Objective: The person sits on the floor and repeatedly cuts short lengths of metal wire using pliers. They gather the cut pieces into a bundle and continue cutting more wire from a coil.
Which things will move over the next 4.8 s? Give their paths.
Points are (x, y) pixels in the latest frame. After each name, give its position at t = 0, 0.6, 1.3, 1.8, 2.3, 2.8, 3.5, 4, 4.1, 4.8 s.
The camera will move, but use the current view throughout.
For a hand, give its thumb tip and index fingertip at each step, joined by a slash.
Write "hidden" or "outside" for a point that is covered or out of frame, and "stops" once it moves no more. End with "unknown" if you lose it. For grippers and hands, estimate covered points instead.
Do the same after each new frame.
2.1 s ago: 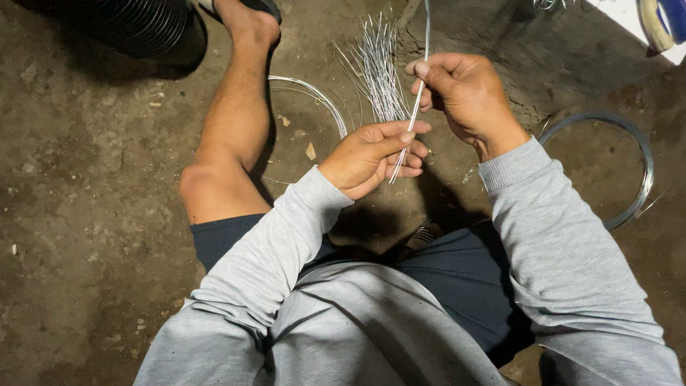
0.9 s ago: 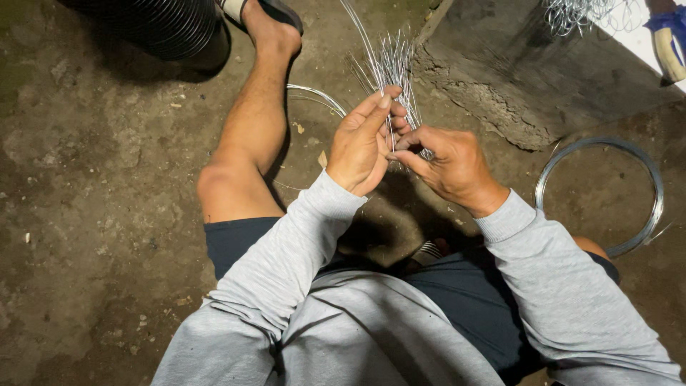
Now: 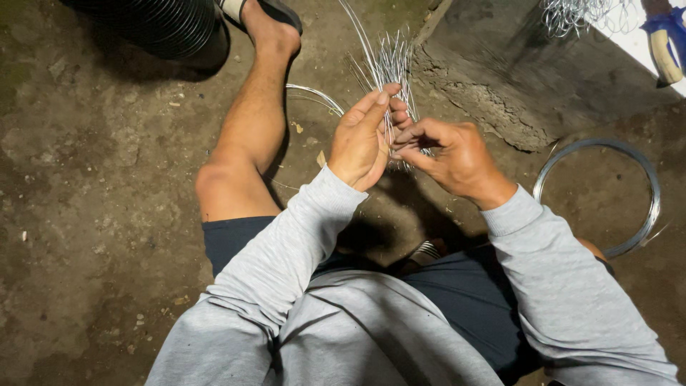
folded bunch of long silver wire strands: (377, 80) (435, 62) (465, 132) (433, 118) (435, 123) (434, 143) (441, 134) (443, 134) (442, 133) (429, 139)
left hand: (383, 97)/(398, 89) (400, 164)/(412, 169) (379, 213)/(387, 222) (435, 142)/(430, 110) (440, 122)/(442, 112) (435, 143)/(441, 157) (450, 135)/(452, 133) (447, 141)/(452, 125) (446, 141)/(451, 125) (435, 143)/(435, 137)
right hand: (398, 153)/(406, 139) (463, 96)/(455, 77) (508, 84)/(499, 82) (457, 99)/(451, 99) (452, 108)/(448, 109) (465, 127)/(453, 123) (461, 123)/(459, 126) (458, 125)/(455, 134) (455, 126)/(453, 135) (467, 123)/(477, 112)

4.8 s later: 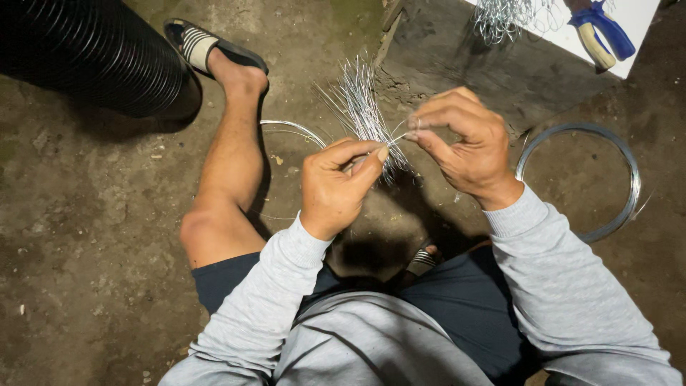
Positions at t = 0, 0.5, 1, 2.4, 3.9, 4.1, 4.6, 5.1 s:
folded bunch of long silver wire strands: (377, 151) (370, 151) (373, 163) (375, 171) (374, 177) (376, 187) (366, 172) (357, 169)
left hand: (383, 153)/(384, 148) (376, 153)/(377, 148) (375, 164)/(374, 155) (376, 171)/(378, 163) (374, 183)/(378, 175) (375, 194)/(382, 187) (362, 176)/(364, 172) (355, 170)/(359, 164)
right hand: (408, 132)/(413, 120) (403, 155)/(396, 136) (396, 181)/(392, 168) (399, 188)/(406, 183) (394, 179)/(399, 169) (395, 180)/(395, 177) (384, 177)/(378, 179) (376, 178)/(374, 175)

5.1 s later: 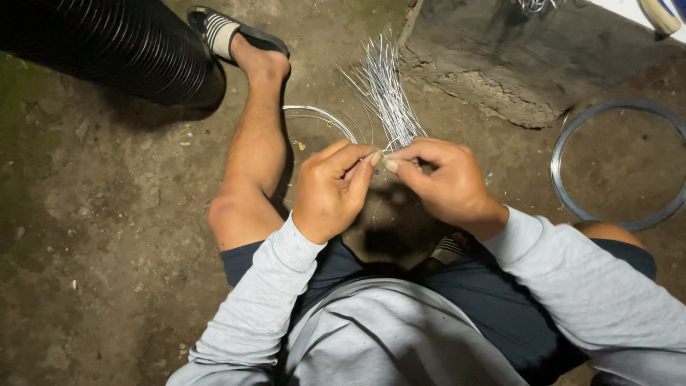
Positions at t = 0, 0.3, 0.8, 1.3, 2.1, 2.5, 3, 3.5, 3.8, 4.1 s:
folded bunch of long silver wire strands: (374, 155) (378, 155) (383, 169) (380, 188) (381, 165) (376, 160) (382, 171) (387, 178) stops
left hand: (371, 157)/(375, 151) (376, 159)/(377, 153) (382, 174)/(380, 172) (380, 193)/(385, 189) (379, 169)/(384, 158) (372, 167)/(376, 157) (382, 175)/(382, 170) (388, 185)/(379, 182) (388, 191)/(377, 188) (382, 187)/(376, 183)
right hand: (395, 164)/(393, 161) (396, 166)/(402, 161) (401, 174)/(405, 164) (400, 185)/(398, 187) (404, 162)/(399, 168) (408, 166)/(409, 166) (395, 176)/(398, 162) (402, 177)/(408, 175) (401, 180)/(402, 187) (404, 175)/(402, 188)

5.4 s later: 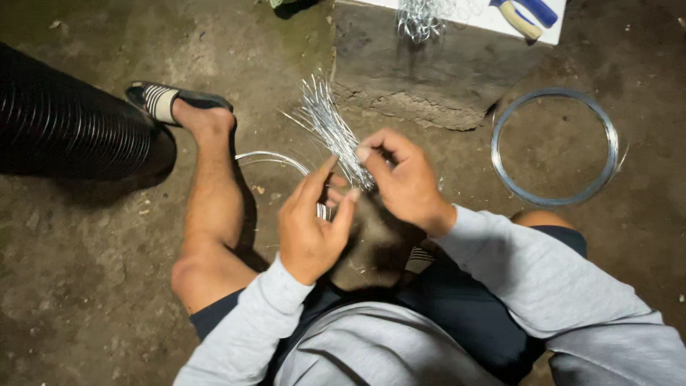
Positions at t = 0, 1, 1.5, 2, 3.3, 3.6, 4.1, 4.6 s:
folded bunch of long silver wire strands: (348, 172) (365, 103) (338, 102) (292, 107) (317, 119) stops
pliers with blue and cream handles: (524, 12) outside outside (469, 80) (281, 203) (285, 203) (291, 198) (289, 204)
left hand: (355, 193)/(337, 161) (339, 143)/(340, 129) (301, 153)/(292, 143) (262, 166)/(248, 156) (288, 177)/(281, 172) (288, 180)/(280, 173) (280, 176)/(274, 168) (279, 174)/(279, 175)
right hand: (361, 156)/(360, 156) (501, 29)/outside outside (501, 72)/(495, 57) (332, 210)/(336, 202) (334, 208)/(337, 202) (336, 207)/(329, 196) (335, 213)/(332, 196)

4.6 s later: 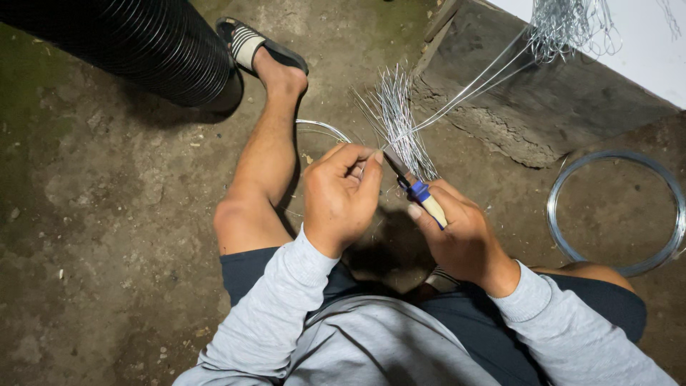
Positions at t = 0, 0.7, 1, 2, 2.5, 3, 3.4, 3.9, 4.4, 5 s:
folded bunch of long silver wire strands: (437, 116) (431, 111) (427, 113) (432, 123) (427, 119) (426, 115) (421, 108) (422, 110) (420, 111) (425, 124)
pliers with blue and cream handles: (417, 189) (415, 190) (414, 191) (425, 201) stops
left hand: (378, 155)/(376, 156) (378, 157)/(381, 162) (377, 158)/(381, 162) (379, 167)/(389, 177) (382, 166)/(393, 178) (382, 174)/(388, 162) (382, 170)/(388, 166) (382, 164)/(399, 169) (376, 164)/(395, 173) (377, 171)/(397, 178)

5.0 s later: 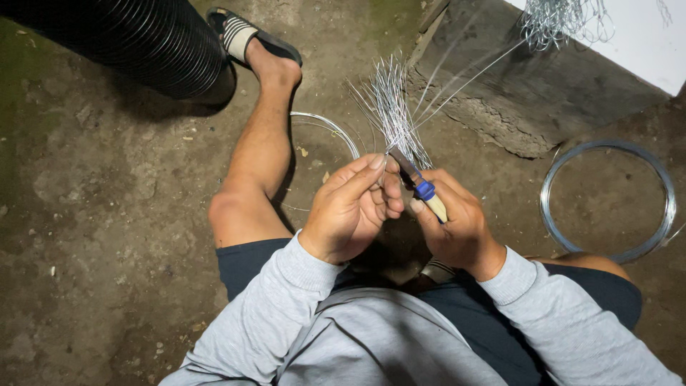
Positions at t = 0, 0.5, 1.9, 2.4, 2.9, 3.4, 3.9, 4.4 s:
folded bunch of long silver wire strands: (420, 114) (418, 119) (406, 109) (424, 116) (393, 126) (362, 155) (330, 127) (320, 156)
pliers with blue and cream handles: (422, 189) (425, 194) (431, 177) (441, 160) (429, 172) (437, 164) (422, 184) (445, 207)
left hand: (372, 162)/(392, 170) (379, 174)/(387, 172) (381, 172)/(379, 166) (402, 188)/(409, 184) (395, 191)/(403, 185) (391, 189)/(395, 184) (350, 149)/(364, 153) (262, 111)/(277, 120)
right hand: (414, 202)/(414, 183) (422, 203)/(421, 188) (430, 193)/(429, 176) (418, 194)/(446, 200) (419, 201)/(424, 189) (416, 200)/(440, 202) (404, 212)/(407, 202) (431, 234)/(428, 224)

